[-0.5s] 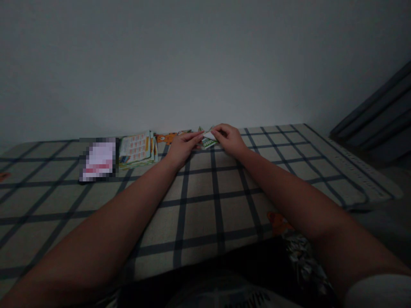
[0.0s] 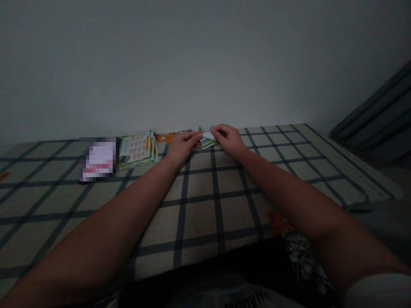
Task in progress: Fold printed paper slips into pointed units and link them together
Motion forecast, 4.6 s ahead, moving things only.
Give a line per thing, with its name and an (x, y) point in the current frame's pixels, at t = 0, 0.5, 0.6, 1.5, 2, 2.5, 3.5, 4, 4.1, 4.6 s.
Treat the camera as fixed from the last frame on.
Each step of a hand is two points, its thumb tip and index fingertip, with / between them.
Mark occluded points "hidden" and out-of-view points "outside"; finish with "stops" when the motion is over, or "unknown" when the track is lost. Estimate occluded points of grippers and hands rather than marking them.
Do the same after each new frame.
left hand: (204, 135)/(204, 135) (207, 137)/(205, 137) (206, 137)/(205, 137) (207, 140)/(204, 143) (206, 143)/(202, 146) (206, 142)/(204, 145) stops
right hand: (210, 131)/(211, 135) (208, 133)/(209, 132) (208, 134)/(208, 131) (207, 138)/(208, 137) (206, 139)/(207, 139) (207, 140)/(208, 142) (208, 135)/(211, 132) (207, 135)/(206, 134) (206, 136)/(207, 137) (206, 139)/(210, 141)

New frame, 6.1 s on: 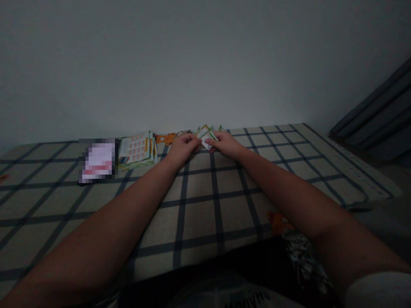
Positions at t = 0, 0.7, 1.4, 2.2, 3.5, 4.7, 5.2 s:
left hand: (202, 140)/(197, 146) (202, 140)/(197, 145) (199, 139)/(195, 144) (200, 134)/(198, 142) (200, 144)/(202, 136) (202, 138)/(197, 125) (206, 140)/(202, 128)
right hand: (202, 142)/(204, 142) (203, 147)/(205, 146) (204, 150)/(210, 152) (203, 146)/(209, 151) (209, 141)/(203, 139) (205, 145)/(203, 146) (206, 142)/(207, 141)

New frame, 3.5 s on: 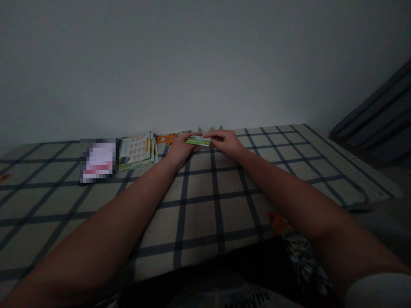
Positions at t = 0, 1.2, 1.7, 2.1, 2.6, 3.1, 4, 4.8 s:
green and white printed paper slip: (200, 141) (199, 141) (201, 139) (200, 138) (201, 138) (203, 140) (207, 145) (207, 144)
left hand: (201, 144)/(202, 136) (203, 138)/(197, 126) (206, 140)/(202, 128) (204, 141)/(202, 128) (205, 141)/(201, 127) (204, 140)/(203, 131) (206, 141)/(204, 143) (204, 141)/(203, 144)
right hand: (209, 142)/(203, 139) (205, 145)/(203, 147) (206, 142)/(207, 142) (206, 138)/(206, 137) (205, 139)/(209, 143) (206, 139)/(210, 142) (206, 133)/(211, 139) (206, 136)/(210, 140)

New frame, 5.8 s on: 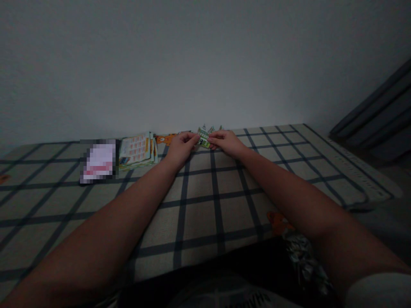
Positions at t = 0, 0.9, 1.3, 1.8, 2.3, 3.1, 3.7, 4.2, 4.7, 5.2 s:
left hand: (201, 136)/(198, 140) (200, 137)/(197, 139) (202, 138)/(198, 142) (201, 138)/(198, 142) (204, 140)/(198, 147) (202, 136)/(198, 143) (204, 137)/(204, 137) (206, 139)/(199, 139) stops

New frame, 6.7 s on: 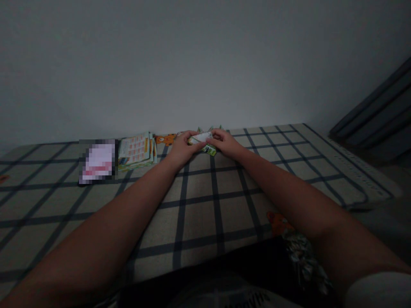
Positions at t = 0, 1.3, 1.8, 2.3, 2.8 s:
left hand: (206, 145)/(201, 139) (207, 145)/(206, 143) (209, 147)/(209, 146) (210, 149)/(209, 149) (206, 140)/(204, 141)
right hand: (205, 141)/(210, 141) (206, 140)/(211, 141) (206, 140)/(212, 144) (207, 138)/(214, 147) (203, 143)/(213, 151)

